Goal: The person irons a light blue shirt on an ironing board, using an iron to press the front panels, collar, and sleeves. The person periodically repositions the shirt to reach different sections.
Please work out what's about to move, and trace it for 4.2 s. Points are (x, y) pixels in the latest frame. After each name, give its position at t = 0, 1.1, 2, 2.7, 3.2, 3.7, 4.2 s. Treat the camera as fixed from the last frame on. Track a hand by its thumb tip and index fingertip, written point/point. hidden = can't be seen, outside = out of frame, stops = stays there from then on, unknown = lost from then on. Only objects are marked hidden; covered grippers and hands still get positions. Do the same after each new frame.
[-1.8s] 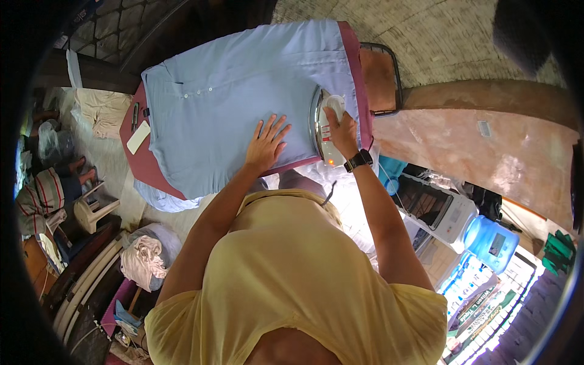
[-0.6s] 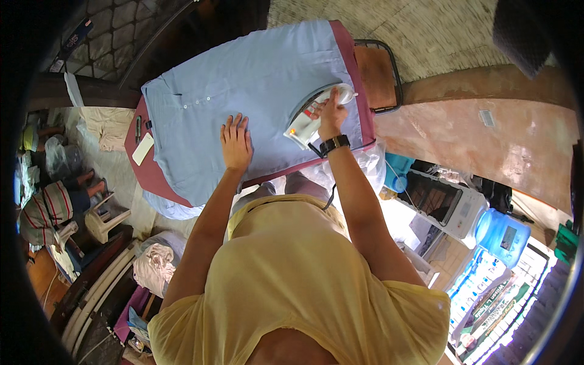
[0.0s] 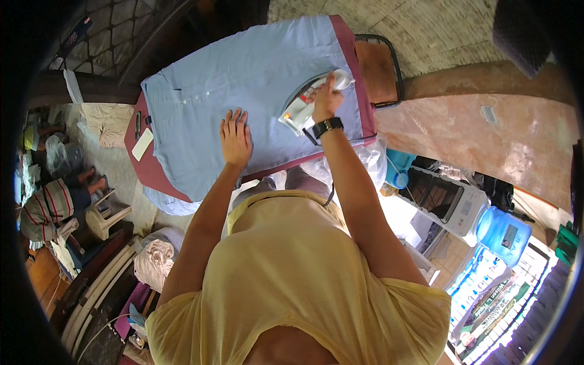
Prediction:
white clothes iron: (312, 102) (356, 131) (359, 110) (343, 106) (359, 127) (311, 133) (318, 135)
left hand: (247, 127)/(246, 113) (301, 143)/(307, 125) (302, 142)/(307, 123) (302, 144)/(307, 126) (301, 142)/(304, 123) (234, 126)/(229, 112) (230, 129)/(226, 114)
right hand: (332, 72)/(322, 90) (355, 122)/(363, 119) (358, 86)/(363, 92) (349, 79)/(353, 91) (355, 123)/(363, 117) (295, 138)/(304, 138) (304, 141)/(321, 144)

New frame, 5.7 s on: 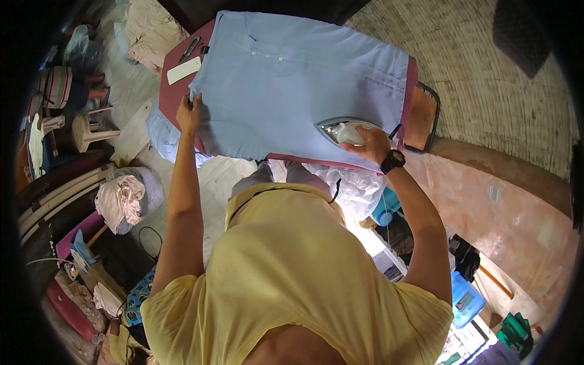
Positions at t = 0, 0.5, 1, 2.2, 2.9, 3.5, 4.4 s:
white clothes iron: (350, 134) (284, 116) (332, 112) (348, 95) (270, 92) (260, 104) (335, 138)
left hand: (197, 95)/(191, 100) (197, 93)/(189, 97) (207, 92)/(200, 86) (258, 94)/(258, 80) (198, 98)/(191, 104) (194, 100)/(187, 105) (263, 104)/(268, 92)
right hand: (341, 147)/(349, 130) (258, 131)/(270, 118) (320, 114)/(329, 113) (351, 81)/(353, 93) (246, 102)/(265, 90) (233, 113)/(256, 104) (329, 137)/(334, 143)

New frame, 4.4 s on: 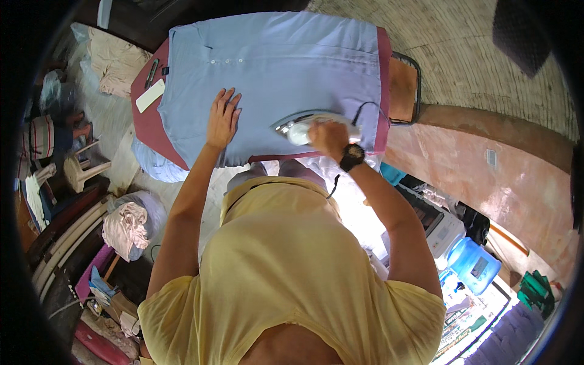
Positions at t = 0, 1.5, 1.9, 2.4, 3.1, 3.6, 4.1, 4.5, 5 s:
white clothes iron: (314, 129) (376, 114) (407, 96) stops
light blue shirt: (269, 86) (269, 86) (269, 86) (270, 85) (270, 79) (275, 94) (267, 119) (272, 102) (286, 99)
left hand: (235, 108)/(238, 95) (286, 122)/(292, 106) (177, 127)/(158, 132) (170, 133)/(168, 134) (171, 137)/(172, 140) (176, 175)/(178, 176) (181, 193)/(173, 192) (243, 62)/(254, 49) (233, 42)/(227, 40)
right hand: (308, 127)/(315, 133) (383, 95)/(384, 104) (420, 72)/(419, 87) (411, 78)/(418, 88) (364, 127)/(369, 129) (386, 168)/(391, 165) (370, 171)/(377, 166) (359, 82)/(360, 74) (368, 51)/(367, 49)

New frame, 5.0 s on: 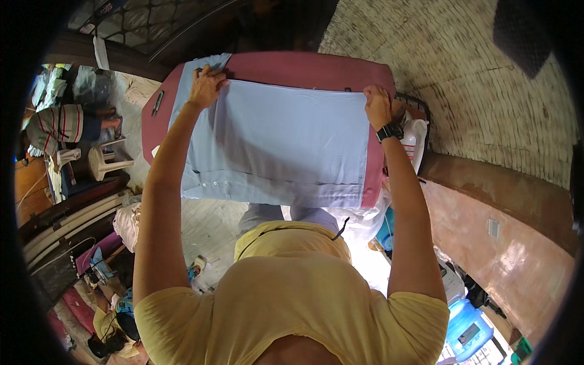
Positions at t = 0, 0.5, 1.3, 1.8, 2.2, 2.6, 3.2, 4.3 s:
left hand: (227, 82)/(223, 79) (297, 83)/(296, 73) (299, 83)/(303, 79) (305, 78)/(310, 73) (310, 88)/(312, 86) (305, 68)/(305, 64) (309, 85)/(309, 84) (289, 45)/(291, 38)
right hand: (368, 92)/(367, 90) (328, 105)/(329, 98) (321, 97)/(323, 89) (319, 94)/(319, 89) (319, 93)/(321, 90) (331, 87)/(335, 80) (317, 91)/(320, 86) (317, 91)/(320, 85)

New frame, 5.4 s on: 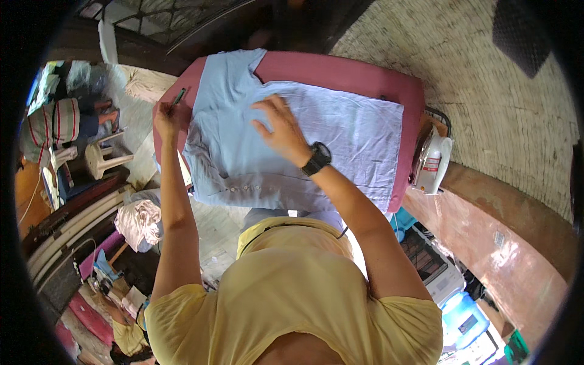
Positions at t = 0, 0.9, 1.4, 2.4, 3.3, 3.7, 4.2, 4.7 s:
small dark thread snips: (178, 98) (286, 87) (357, 92) hidden hidden (371, 77) (171, 109) (171, 108)
left hand: (181, 105)/(175, 104) (341, 85)/(346, 87) (343, 85)/(346, 85) (349, 85)/(349, 86) (347, 86)/(348, 86) (338, 73)/(332, 61) (174, 123)/(171, 116) (171, 113)/(169, 116)
right hand: (256, 126)/(255, 108) (363, 96)/(363, 96) (355, 95)/(356, 92) (354, 93)/(355, 92) (353, 93)/(354, 93) (368, 76)/(367, 73) (296, 115)/(306, 95) (391, 105)/(397, 99)

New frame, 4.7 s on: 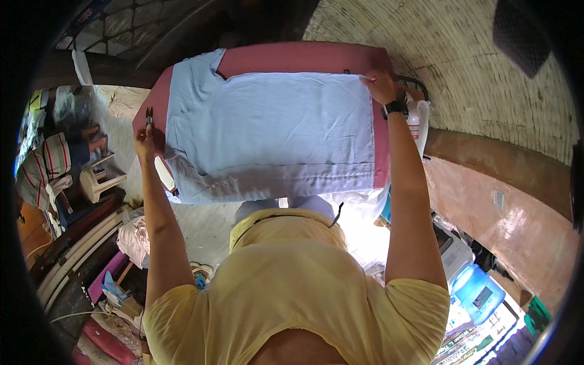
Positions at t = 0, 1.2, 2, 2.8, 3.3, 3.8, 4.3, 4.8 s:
white clothes iron: (417, 127) (414, 132) (387, 160) (385, 150) (380, 111) (376, 105) (375, 96) (385, 167)
light blue shirt: (272, 133) (295, 135) (299, 137) (302, 135) (300, 131) (293, 135) (293, 135) (299, 134)
left hand: (151, 125)/(149, 128) (359, 81)/(364, 71) (365, 74)/(359, 70) (364, 74)/(358, 68) (360, 63)/(359, 61) (332, 58)/(327, 56) (329, 54)/(326, 53) (360, 82)/(355, 69)
right hand: (360, 81)/(367, 74) (414, 118)/(420, 119) (370, 158)/(377, 163) (371, 146)/(376, 151) (369, 99)/(377, 111) (369, 86)/(376, 96) (370, 75)/(375, 90) (374, 163)/(380, 164)

